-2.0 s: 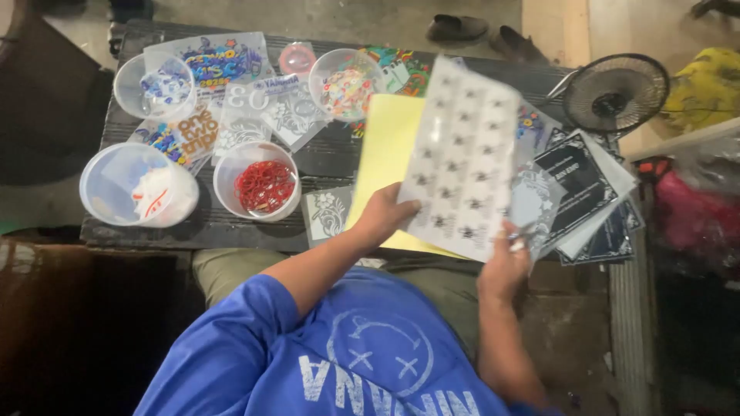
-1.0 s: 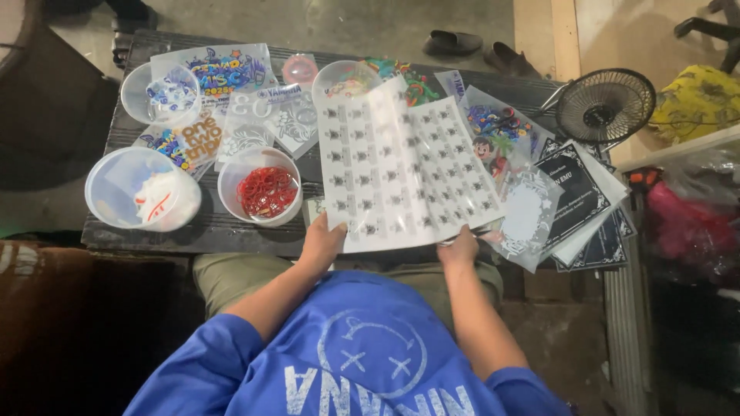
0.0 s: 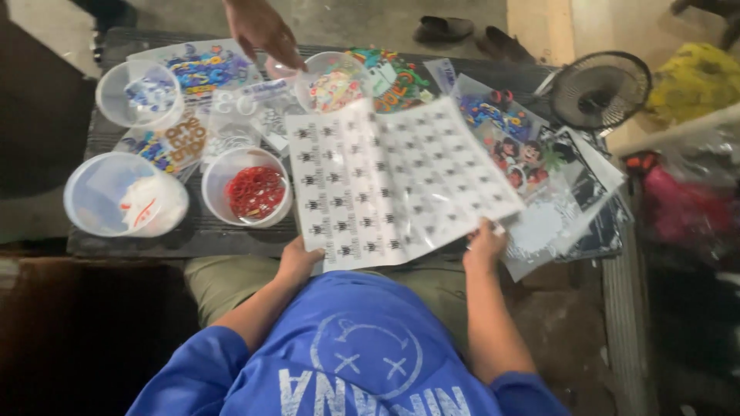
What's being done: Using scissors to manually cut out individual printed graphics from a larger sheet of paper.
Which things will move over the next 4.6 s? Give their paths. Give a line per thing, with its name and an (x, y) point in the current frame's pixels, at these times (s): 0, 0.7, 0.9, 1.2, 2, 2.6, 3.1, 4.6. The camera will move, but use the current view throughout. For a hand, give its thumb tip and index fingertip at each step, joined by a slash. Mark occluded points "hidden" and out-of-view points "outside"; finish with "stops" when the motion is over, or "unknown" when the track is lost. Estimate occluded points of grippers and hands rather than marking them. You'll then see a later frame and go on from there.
white sheet printed with black logos: (391, 185) (397, 170) (393, 170) (396, 172) (411, 162) (417, 152) (409, 150) (402, 148)
small snip scissors with white handle: (476, 236) (413, 231) (389, 229) (384, 229) (396, 234) (392, 260) (388, 261) (376, 241)
left hand: (325, 250)/(317, 237) (336, 232)/(320, 217) (329, 233)/(313, 219) (324, 235)/(309, 223) (343, 231)/(339, 222) (365, 214)/(358, 208) (359, 213)/(354, 210) (365, 221)/(363, 214)
right hand: (484, 215)/(489, 221) (482, 225)/(494, 209) (393, 232)/(390, 212) (390, 233)/(387, 217) (390, 238)/(387, 238) (389, 246)/(374, 251) (386, 247)/(371, 253) (373, 229)/(367, 260)

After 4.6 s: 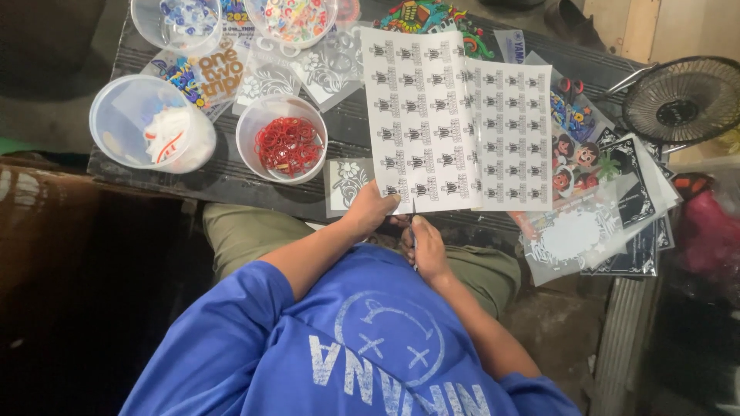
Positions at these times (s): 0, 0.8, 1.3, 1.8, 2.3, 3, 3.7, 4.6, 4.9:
right hand: (414, 211)/(401, 243) (415, 215)/(402, 242) (415, 218)/(399, 234) (414, 218)/(396, 227) (416, 217)/(399, 237) (417, 215)/(407, 246) stops

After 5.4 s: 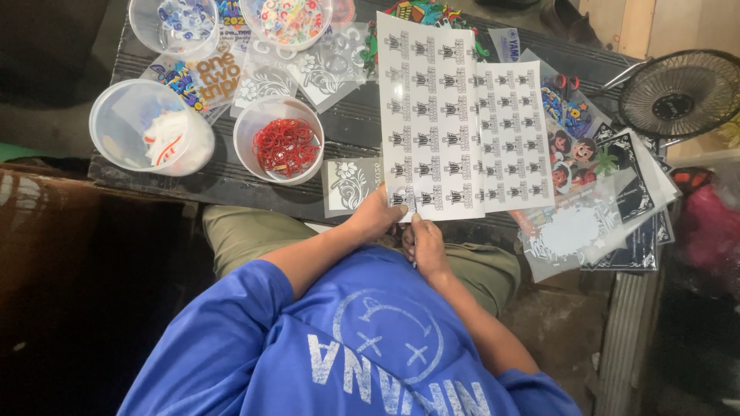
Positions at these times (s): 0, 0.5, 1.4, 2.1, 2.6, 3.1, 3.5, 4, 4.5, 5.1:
white sheet printed with black logos: (465, 125) (462, 129) (467, 132) (467, 132) (467, 132) (466, 133) (465, 134) (462, 132) (467, 138) (463, 146)
small snip scissors with white handle: (415, 216) (415, 217) (417, 217) (418, 216) (418, 216) (417, 216) (417, 218) (416, 241) (425, 224) (416, 245)
left hand: (407, 206)/(408, 198) (407, 209)/(407, 204) (406, 216)/(406, 215) (408, 216)/(407, 217) (409, 215)/(408, 216) (409, 216)/(409, 217) (410, 218)/(408, 220) (402, 207)/(402, 208) (406, 226)/(407, 208) (397, 209)/(399, 203)
right hand: (415, 213)/(408, 245) (415, 213)/(408, 245) (418, 215)/(410, 245) (419, 212)/(410, 246) (419, 213)/(411, 245) (418, 214)/(411, 247) (418, 215)/(411, 247) (414, 224)/(404, 248) (429, 218)/(424, 211) (417, 230)/(406, 241)

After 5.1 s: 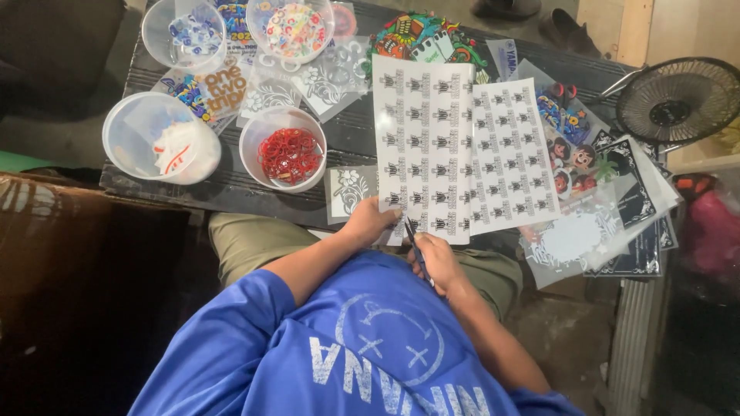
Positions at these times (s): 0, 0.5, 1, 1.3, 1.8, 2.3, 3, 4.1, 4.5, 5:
small snip scissors with white handle: (417, 251) (412, 242) (416, 244) (415, 238) (412, 243) (414, 234) (410, 235) (414, 225) stops

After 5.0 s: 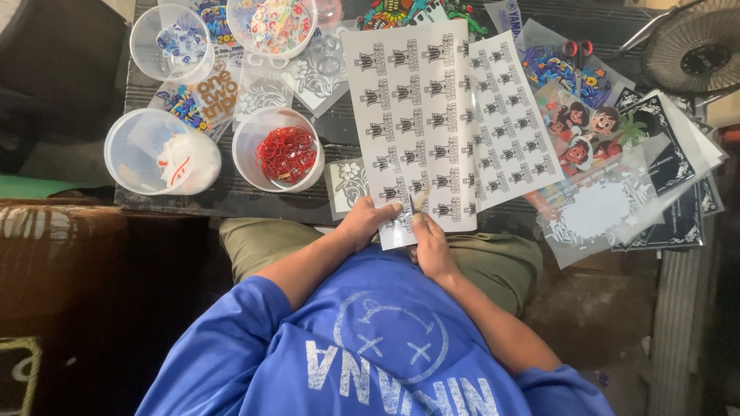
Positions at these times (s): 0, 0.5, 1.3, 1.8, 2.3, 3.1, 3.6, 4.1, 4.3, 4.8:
left hand: (403, 207)/(404, 204) (402, 208)/(402, 205) (405, 219)/(402, 209) (402, 214)/(399, 212) (397, 191)/(393, 199) (399, 193)/(397, 194) (401, 198)/(398, 198) stops

